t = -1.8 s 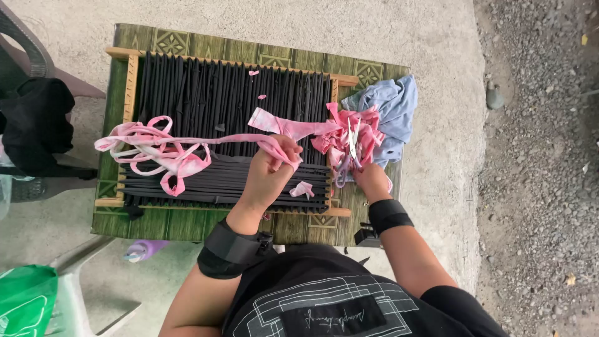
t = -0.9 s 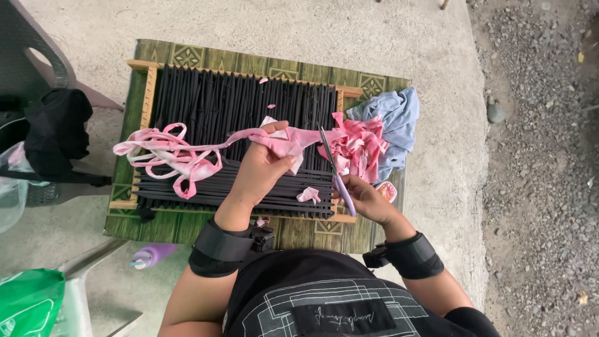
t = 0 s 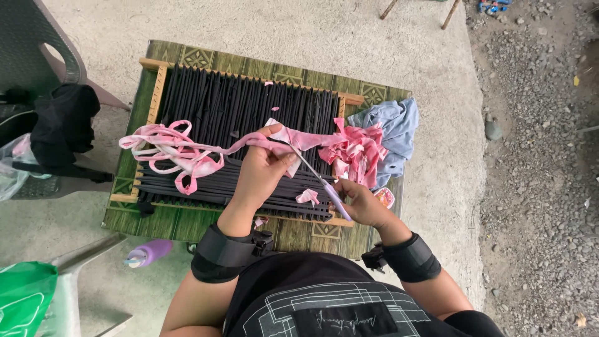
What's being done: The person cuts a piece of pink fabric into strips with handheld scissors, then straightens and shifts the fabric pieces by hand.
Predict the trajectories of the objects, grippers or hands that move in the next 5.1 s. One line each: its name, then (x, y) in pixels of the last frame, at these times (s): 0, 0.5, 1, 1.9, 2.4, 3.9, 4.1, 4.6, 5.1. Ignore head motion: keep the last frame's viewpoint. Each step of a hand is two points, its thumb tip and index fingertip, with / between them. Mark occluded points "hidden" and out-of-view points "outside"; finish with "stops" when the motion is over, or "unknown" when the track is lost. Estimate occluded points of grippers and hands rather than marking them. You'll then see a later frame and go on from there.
scissors with lilac handles: (323, 183) (353, 169) (376, 150) (376, 150) (376, 150) (371, 152) (368, 156) (391, 162) (335, 136)
long tangled pink fabric strip: (184, 154) (186, 154) (186, 148) (198, 140) (204, 131) (196, 144) (193, 148) (182, 157) (186, 155)
wide pink and white fabric piece: (305, 139) (305, 139) (305, 139) (305, 139) (313, 133) (262, 185) (271, 177) (268, 140) (313, 168)
left hand: (294, 154)/(282, 128) (311, 180)/(307, 154) (310, 157)/(311, 161) (279, 173)/(273, 141) (270, 148)/(268, 165) (259, 160)/(259, 149) (270, 147)/(276, 146) (262, 129)/(260, 121) (312, 157)/(318, 159)
right hand: (330, 207)/(329, 196) (341, 181)/(344, 175) (299, 184)/(298, 150) (265, 153)/(262, 155) (311, 136)/(315, 134) (365, 167)/(373, 166) (364, 173)/(370, 178) (392, 170)/(385, 168) (337, 169)/(326, 155)

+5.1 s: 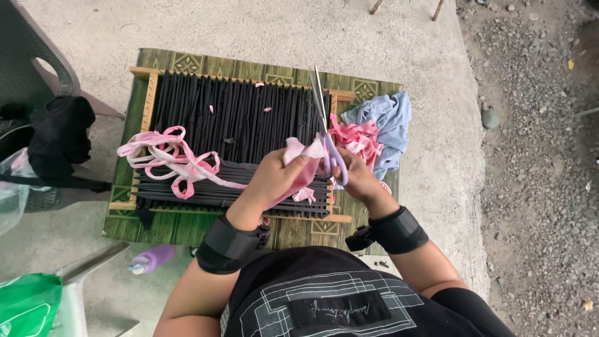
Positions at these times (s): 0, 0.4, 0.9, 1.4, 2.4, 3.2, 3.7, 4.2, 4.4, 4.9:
scissors with lilac handles: (327, 133) (332, 118) (354, 113) (339, 127) (324, 134) (348, 173) (361, 133) (336, 113) (341, 131) (329, 177)
wide pink and white fabric piece: (307, 167) (302, 175) (304, 157) (314, 188) (297, 153) (313, 149) (323, 179) (311, 156) (282, 158) (298, 148)
left hand: (304, 156)/(311, 157) (291, 150)/(304, 160) (297, 156)/(306, 152) (286, 140)/(298, 129) (290, 141)/(300, 147) (311, 152)/(312, 137) (316, 175)/(324, 177) (314, 174)/(316, 166) (283, 142)/(292, 138) (308, 153)/(304, 131)
right hand: (331, 167)/(320, 153) (318, 155)/(318, 143) (336, 146)/(342, 137) (340, 171)/(338, 153) (311, 171)/(319, 154) (346, 200)/(344, 182) (332, 166)/(330, 143) (322, 147)/(331, 141) (332, 162)/(340, 153) (332, 206)/(331, 187)

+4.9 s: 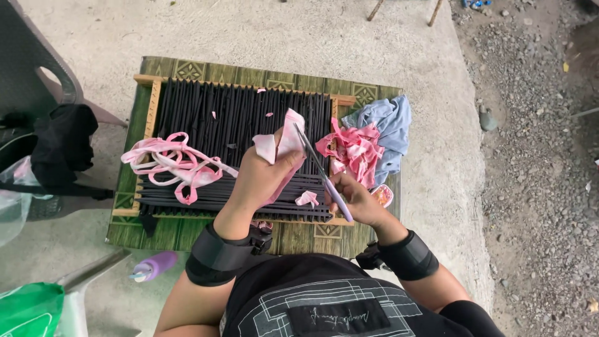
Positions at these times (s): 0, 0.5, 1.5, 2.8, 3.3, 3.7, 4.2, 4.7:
scissors with lilac handles: (325, 178) (324, 183) (334, 184) (331, 172) (336, 129) (321, 181) (314, 186) (314, 192)
long tangled pink fabric strip: (181, 166) (175, 168) (175, 169) (176, 166) (174, 163) (168, 166) (170, 168) (173, 169)
wide pink and white fabric piece: (291, 148) (286, 150) (295, 161) (302, 162) (292, 160) (277, 153) (273, 150) (274, 161)
left hand: (301, 153)/(297, 131) (280, 140)/(286, 127) (290, 149)/(299, 141) (296, 154)/(303, 151) (297, 158)/(303, 164) (270, 138)/(281, 151) (264, 136)/(277, 151) (268, 142)/(281, 155)
right hand: (328, 207)/(327, 188) (330, 215)/(329, 197) (341, 215)/(336, 198) (333, 199)/(335, 190) (318, 166)/(322, 148) (322, 211)/(323, 189) (317, 217)/(319, 199) (318, 218)/(320, 201)

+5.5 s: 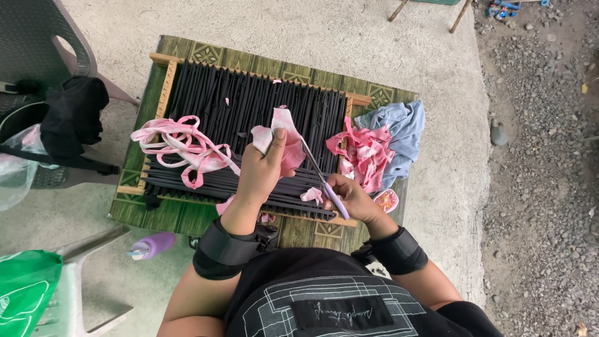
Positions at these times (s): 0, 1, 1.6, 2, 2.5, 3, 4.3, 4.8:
wide pink and white fabric piece: (288, 145) (299, 143) (296, 145) (299, 142) (295, 148) (305, 151) (318, 169) (323, 170)
left hand: (281, 133)/(293, 143) (305, 149)/(308, 142) (304, 142)/(294, 136) (296, 139)/(292, 146) (290, 138)/(290, 143) (307, 152)/(300, 160) (330, 186)/(317, 183) (321, 167)/(317, 161)
right hand: (323, 204)/(327, 193) (320, 198)/(324, 189) (322, 201)/(331, 193) (323, 203)/(327, 187) (319, 203)/(330, 195) (324, 197)/(328, 192) (329, 160)/(324, 161) (327, 163)/(325, 156)

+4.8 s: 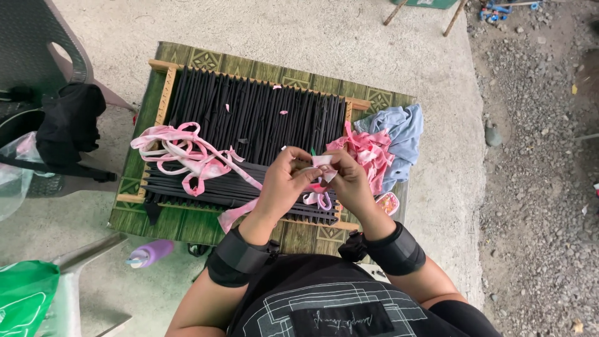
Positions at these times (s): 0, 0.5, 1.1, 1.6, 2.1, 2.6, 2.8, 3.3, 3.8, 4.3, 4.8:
wide pink and white fabric piece: (321, 173) (313, 192) (305, 194) (314, 200) (318, 189) (312, 190) (311, 191) (316, 201) (310, 193) (311, 192) (320, 190)
left hand: (319, 170)/(315, 164) (309, 160)/(303, 167) (307, 155)/(302, 161) (310, 157)/(314, 161) (320, 168)/(320, 162) (313, 168)/(326, 165) (304, 159)/(313, 154) (318, 171)/(326, 159) (315, 168)/(321, 160) (315, 167)/(323, 152) (323, 169)/(320, 162)
right hand: (324, 166)/(323, 159) (317, 178)/(320, 172) (322, 164)/(328, 151) (325, 172)/(325, 171) (326, 165)/(323, 159) (323, 169)/(324, 164) (342, 154)/(344, 154) (328, 164)/(329, 165) (320, 171)/(327, 159) (321, 169)/(328, 168) (337, 169)/(333, 164)

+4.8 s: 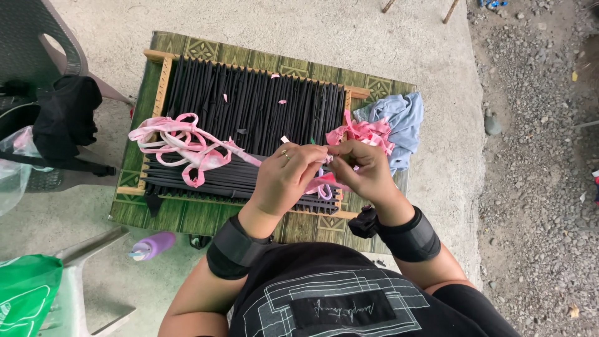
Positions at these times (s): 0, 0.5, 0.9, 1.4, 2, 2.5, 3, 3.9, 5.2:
scissors with lilac handles: (321, 178) (321, 178) (321, 178) (321, 178) (332, 144) (371, 146) (380, 99) (373, 88) (347, 156)
long tangled pink fabric strip: (188, 148) (192, 149) (194, 143) (195, 140) (195, 130) (197, 139) (201, 138) (195, 142) (191, 144)
wide pink and white fabric piece: (320, 183) (304, 194) (303, 197) (307, 195) (309, 175) (310, 180) (308, 181) (298, 195) (283, 193)
left hand: (322, 160)/(319, 154) (310, 164)/(307, 162) (306, 132)/(295, 131) (294, 124)/(278, 140) (261, 131)/(255, 126) (258, 131)/(255, 131) (276, 127)/(279, 126) (323, 158)/(326, 155) (309, 144)/(310, 142)
right hand: (337, 161)/(332, 156) (335, 175)/(339, 176) (318, 172)/(320, 177) (332, 170)/(335, 182) (348, 162)/(355, 156) (370, 155)/(366, 156) (363, 150)/(359, 141) (331, 159)/(336, 140) (338, 203)/(335, 183)

